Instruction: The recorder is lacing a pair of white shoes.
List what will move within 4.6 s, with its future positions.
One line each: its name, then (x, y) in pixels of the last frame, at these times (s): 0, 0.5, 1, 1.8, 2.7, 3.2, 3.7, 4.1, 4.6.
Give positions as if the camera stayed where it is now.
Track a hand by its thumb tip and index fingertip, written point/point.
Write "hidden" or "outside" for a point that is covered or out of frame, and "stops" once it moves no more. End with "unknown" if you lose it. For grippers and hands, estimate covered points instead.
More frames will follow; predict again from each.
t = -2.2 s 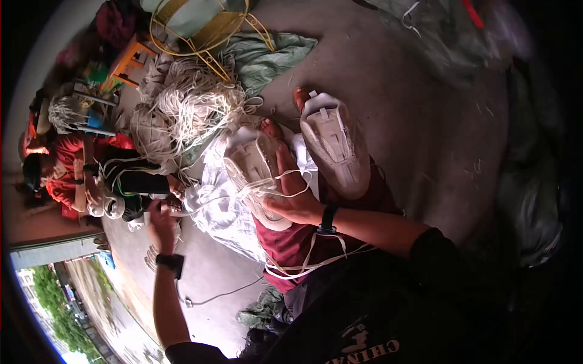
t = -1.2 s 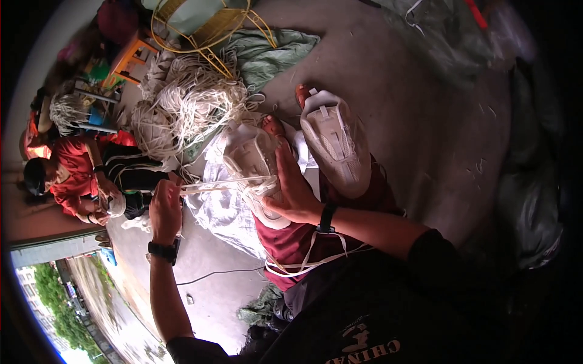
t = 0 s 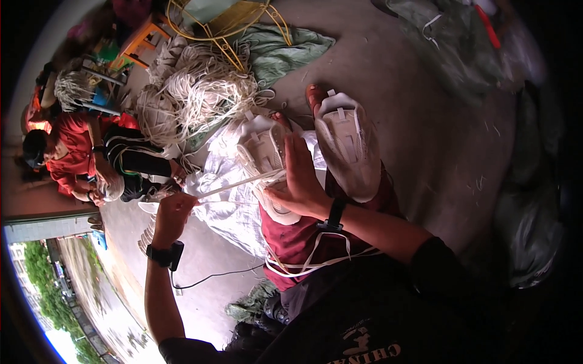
white shoelace: (239, 184) (231, 183) (257, 193) (293, 173) (250, 195) (255, 190) (262, 187) stops
white shoelace: (306, 266) (306, 266) (306, 266) (306, 266) (306, 266) (306, 266) (306, 266) (278, 280) (257, 281)
white sneaker: (267, 164) (266, 165) (269, 165) (265, 176) stops
left hand: (197, 198)/(199, 202) (180, 190)/(179, 192) (265, 290)/(274, 280) (233, 215)/(225, 212) (152, 225)/(155, 221) (155, 228)/(163, 227) (222, 241)/(229, 244) (247, 266)/(254, 266) (197, 264)/(203, 259)
right hand: (270, 188)/(293, 135) (272, 189)/(292, 138) (262, 235)/(254, 198) (496, 163)/(478, 153) (309, 268)/(294, 252) (284, 227)/(289, 222) (285, 246)/(296, 240) (276, 292)/(279, 283) (279, 300)/(284, 296)

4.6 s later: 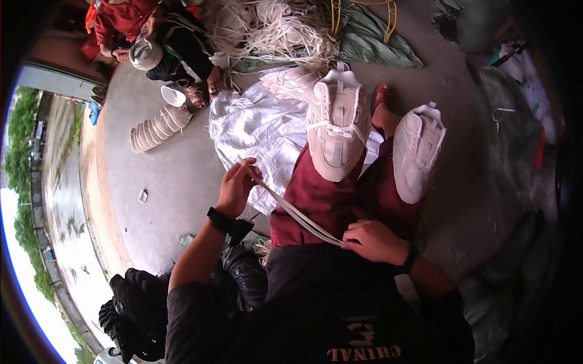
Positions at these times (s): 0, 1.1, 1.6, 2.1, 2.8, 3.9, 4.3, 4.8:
white shoelace: (301, 217) (350, 221) (362, 221) (368, 221) (368, 222) (369, 222) (375, 220) (378, 215)
left hand: (249, 160)/(258, 160) (360, 191)/(360, 189) (380, 208)/(381, 205) (391, 200)/(394, 197) (389, 173)/(391, 177) (381, 160)/(390, 158) (411, 165)/(413, 165) (396, 144)/(406, 151)
right hand: (346, 244)/(351, 242) (363, 186)/(354, 173) (393, 166)/(372, 171) (401, 160)/(384, 165) (408, 155)/(391, 148) (428, 154)/(408, 154) (413, 173)/(399, 192) (420, 172)/(411, 171)

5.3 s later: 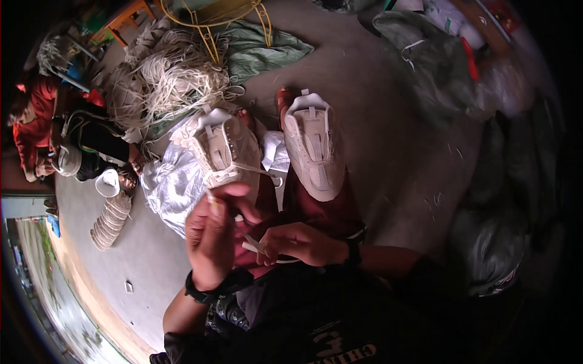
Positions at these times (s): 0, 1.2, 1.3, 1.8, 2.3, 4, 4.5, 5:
white shoelace: (281, 261) (347, 223) (348, 223) (350, 201) (354, 184) (353, 188) (343, 194) (331, 200)
white sneaker: (313, 146) (313, 146) (313, 146) (313, 146) (317, 137) (324, 124) (324, 124) (319, 129)
left hand: (215, 200)/(245, 183) (319, 162)/(331, 171) (324, 163)/(334, 171) (326, 131)/(335, 141) (337, 120)/(336, 129) (311, 119)/(313, 115) (317, 139)/(326, 144) (306, 139)/(315, 146)
right hand: (273, 243)/(271, 257) (365, 178)/(359, 185) (368, 170)/(362, 176) (368, 137)/(362, 143) (363, 116)/(358, 122) (367, 116)/(359, 122) (359, 128)/(353, 133) (347, 131)/(349, 135)

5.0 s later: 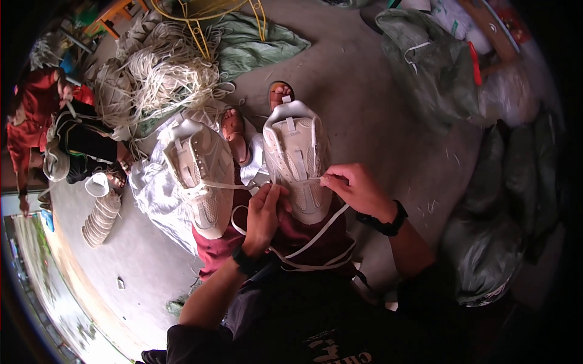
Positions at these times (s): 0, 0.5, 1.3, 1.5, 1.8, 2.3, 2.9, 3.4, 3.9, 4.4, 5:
white shoelace: (302, 258) (294, 261) (282, 264) (280, 266) (278, 270) (276, 271) (280, 270) (281, 268) (288, 264) (258, 194) (245, 201)
white sneaker: (298, 162) (292, 163) (284, 166) (283, 167) (279, 169) (278, 169) (283, 169) (283, 168) (288, 169) (298, 169) (300, 173)
left hand: (278, 184)/(289, 191) (278, 183)/(282, 190) (281, 184)/(272, 193) (282, 185)/(271, 194) (280, 192)/(269, 198) (275, 191)/(271, 181) (278, 192)/(269, 187) (278, 188)/(270, 187) (268, 184)/(268, 185) (161, 216)/(160, 217) (81, 238)/(85, 240)
right hand: (328, 178)/(331, 180) (319, 178)/(326, 180) (301, 178)/(310, 179) (297, 181)/(308, 184) (293, 187)/(302, 189) (290, 186)/(306, 187) (303, 184)/(308, 184) (302, 183)/(305, 181) (308, 183)/(313, 182) (320, 183)/(328, 185) (327, 187)/(335, 192)

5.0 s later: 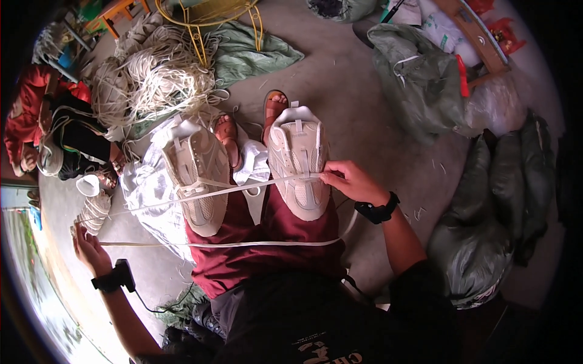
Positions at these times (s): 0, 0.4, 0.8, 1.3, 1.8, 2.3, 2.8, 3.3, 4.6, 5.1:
white shoelace: (251, 186) (250, 193) (251, 197) (249, 201) (233, 200) (221, 204) (158, 234) (119, 268) (129, 269) (133, 268)
white sneaker: (300, 163) (301, 171) (301, 171) (301, 171) (301, 171) (295, 173) (272, 207) (255, 234) (250, 249) (243, 248)
left hand: (78, 221)/(82, 224) (65, 236)/(71, 240) (63, 243)/(69, 248) (58, 249)/(64, 253) (52, 255)/(57, 257) (53, 252)/(57, 248) (55, 257)/(54, 255) (42, 288)/(43, 287) (57, 294)/(58, 292) (59, 294)/(59, 293)
right hand: (325, 175)/(331, 180) (336, 183)/(336, 185) (345, 192)/(342, 193) (332, 184)/(336, 181) (330, 165)/(337, 158) (299, 181)/(290, 175) (264, 230)/(260, 229) (240, 258)/(240, 257) (238, 272)/(236, 275) (230, 268)/(230, 269)

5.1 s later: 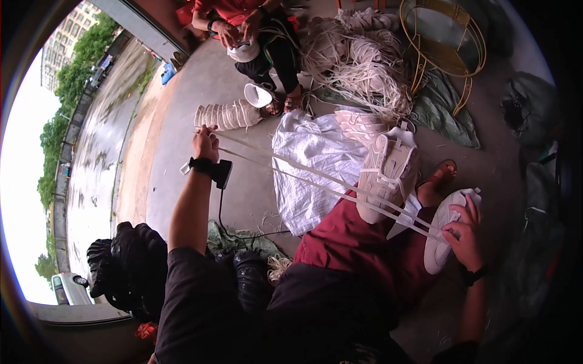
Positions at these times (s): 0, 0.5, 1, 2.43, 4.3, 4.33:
white shoelace: (323, 181) (334, 183) (367, 197) (436, 220) (502, 295) (502, 297)
left hand: (206, 124)/(209, 123) (205, 129)/(209, 122) (227, 123)/(235, 121) (237, 149)/(237, 139) (514, 267)/(522, 264) (515, 270)/(522, 267)
right hand: (450, 232)/(453, 232) (453, 224)/(456, 224) (470, 219)/(471, 219) (485, 243)/(488, 238) unknown

